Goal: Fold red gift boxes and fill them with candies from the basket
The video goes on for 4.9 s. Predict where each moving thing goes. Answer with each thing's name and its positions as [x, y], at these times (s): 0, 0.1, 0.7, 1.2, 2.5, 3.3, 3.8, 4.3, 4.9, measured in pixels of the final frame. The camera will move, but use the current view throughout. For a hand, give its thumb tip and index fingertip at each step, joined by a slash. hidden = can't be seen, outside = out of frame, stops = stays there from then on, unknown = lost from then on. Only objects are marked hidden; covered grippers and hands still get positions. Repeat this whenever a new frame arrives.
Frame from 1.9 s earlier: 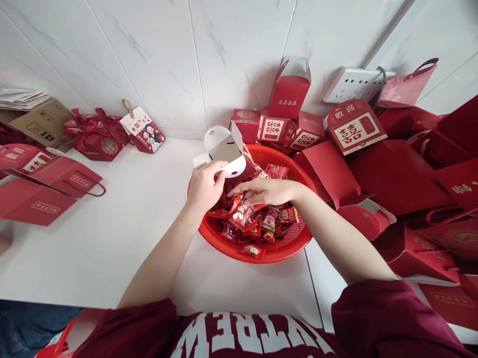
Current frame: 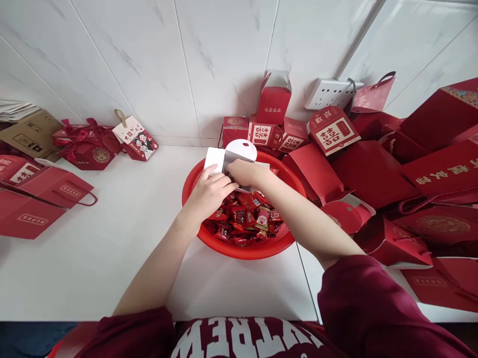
small red gift box with rope handle: [233, 165] [234, 165] [222, 166] [225, 167] [225, 166] [227, 163] stops
left hand: [226, 183]/[238, 185] [225, 185]/[238, 187] [211, 174]/[224, 161] [214, 178]/[229, 170] [215, 177]/[231, 171] [220, 176]/[228, 168] [234, 224]/[233, 230] [231, 230]/[230, 231] [232, 193]/[232, 200]

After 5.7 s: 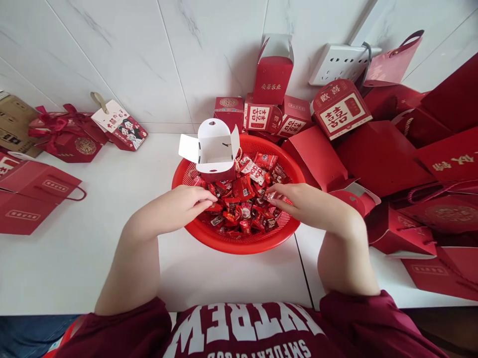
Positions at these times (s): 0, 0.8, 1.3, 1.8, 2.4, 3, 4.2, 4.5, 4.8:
red wrapped candy: hidden hidden hidden [242, 192] [241, 189] [211, 146] hidden hidden hidden
left hand: [214, 201]/[220, 205] [219, 223]/[221, 208] [209, 196]/[214, 187] [239, 191]/[239, 175] [240, 198]/[240, 196] [198, 156]/[198, 147] [200, 167]/[207, 162] [209, 196]/[205, 208] [198, 198]/[211, 195]
right hand: [272, 198]/[266, 198] [266, 206]/[263, 205] [268, 205]/[263, 205] [248, 202]/[244, 195] [256, 196]/[249, 189] [261, 191]/[254, 176] [261, 198]/[254, 197] [260, 200]/[252, 201] [259, 202]/[252, 202]

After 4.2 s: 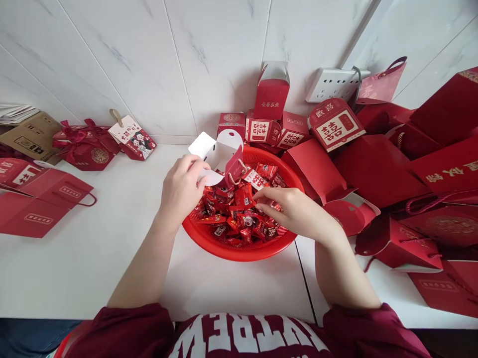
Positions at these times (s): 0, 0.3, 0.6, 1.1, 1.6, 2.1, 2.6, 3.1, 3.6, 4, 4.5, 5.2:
small red gift box with rope handle: [223, 160] [221, 163] [221, 163] [221, 163] [221, 163] [221, 163] [221, 163] [221, 163] [221, 163] [221, 163] [220, 163] [244, 207]
red and white wrapped candy: hidden hidden hidden hidden [238, 208] [245, 203] [244, 207] [250, 206] [245, 198] [241, 198] [246, 192] [294, 170]
left hand: [205, 176]/[211, 171] [212, 203]/[208, 214] [202, 206]/[214, 202] [207, 209]/[201, 216] [236, 204]/[229, 214] [242, 204]/[240, 217] [244, 204]/[233, 214] [247, 211]/[232, 225] [238, 199]/[232, 213] [236, 191]/[226, 209] [223, 182]/[221, 177] [229, 205]/[245, 211]
right hand: [261, 205]/[255, 204] [260, 208]/[252, 208] [259, 209]/[253, 209] [258, 210]/[254, 210] [249, 204]/[240, 191] [249, 209]/[241, 196] [238, 224]/[245, 228] [242, 226]/[245, 238] [243, 201]/[242, 222] [247, 195]/[244, 217] [252, 192]/[248, 213] [311, 175]/[313, 168]

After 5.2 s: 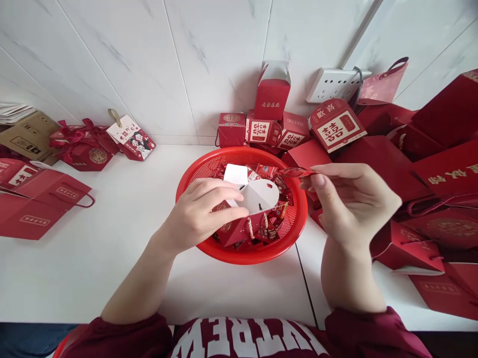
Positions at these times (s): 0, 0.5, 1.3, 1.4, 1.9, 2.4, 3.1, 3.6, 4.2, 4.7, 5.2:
small red gift box with rope handle: [245, 210] [238, 211] [228, 202] [227, 202] [226, 201] [227, 211] [230, 213] [233, 216] [234, 218] [157, 173] [152, 184]
left hand: [230, 208]/[247, 214] [215, 217]/[226, 224] [219, 193]/[205, 152] [215, 190]/[207, 154] [213, 188]/[219, 185] [212, 221]/[219, 210] [224, 198]/[222, 203] [225, 197]/[231, 176] [236, 224]/[243, 193] [154, 173]/[145, 151] [164, 183]/[152, 167]
right hand: [314, 178]/[316, 171] [271, 197]/[256, 191] [247, 231]/[235, 226] [241, 224]/[230, 210] [241, 214]/[226, 202] [254, 215]/[248, 221] [250, 211]/[240, 194] [245, 226]/[235, 220] [248, 218]/[238, 212] [265, 208]/[250, 194] [266, 207]/[252, 199]

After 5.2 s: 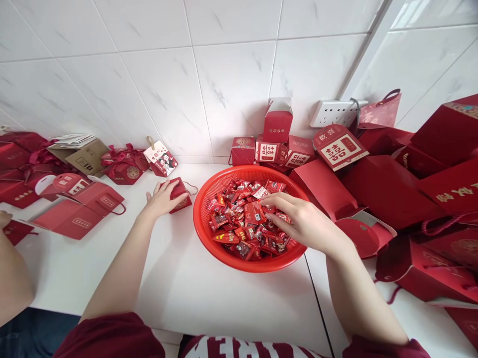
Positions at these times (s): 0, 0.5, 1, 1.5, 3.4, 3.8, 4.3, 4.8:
small red gift box with rope handle: [176, 195] [177, 181] [184, 167] stops
red gift box with gold emblem: [364, 235] [364, 235] [364, 235] [364, 235] [357, 233] [362, 239] [249, 202] [246, 206]
left hand: [185, 194]/[177, 181] [183, 182]/[184, 171] [192, 170]/[191, 159] [195, 165]/[191, 155] [238, 208]/[240, 200] [236, 209]/[240, 203] [214, 182]/[217, 172] [236, 211]/[243, 192]
right hand: [272, 215]/[260, 207] [272, 212]/[261, 204] [268, 209]/[259, 200] [268, 204]/[262, 199] [359, 220]/[360, 211] [389, 212]/[382, 210] [275, 210]/[267, 216] [260, 229]/[254, 231]

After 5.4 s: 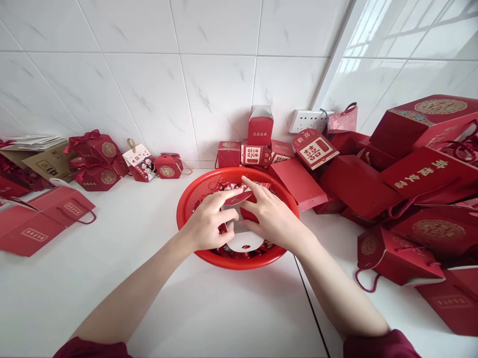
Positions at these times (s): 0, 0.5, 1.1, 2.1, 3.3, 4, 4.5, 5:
red gift box with gold emblem: [240, 217] [240, 218] [244, 205] [235, 201] [249, 217] [244, 195] [222, 179] [224, 188]
left hand: [229, 221]/[236, 224] [231, 222]/[243, 219] [228, 216]/[242, 185] [217, 197]/[206, 208] [247, 241]/[245, 236] [236, 212]/[242, 218] [221, 199]/[234, 195] [220, 200]/[234, 192]
right hand: [244, 217]/[240, 210] [239, 227]/[240, 208] [263, 191]/[270, 195] [248, 198]/[260, 208] [261, 187]/[252, 183] [263, 184]/[256, 175] [242, 246]/[234, 253] [265, 238]/[249, 225]

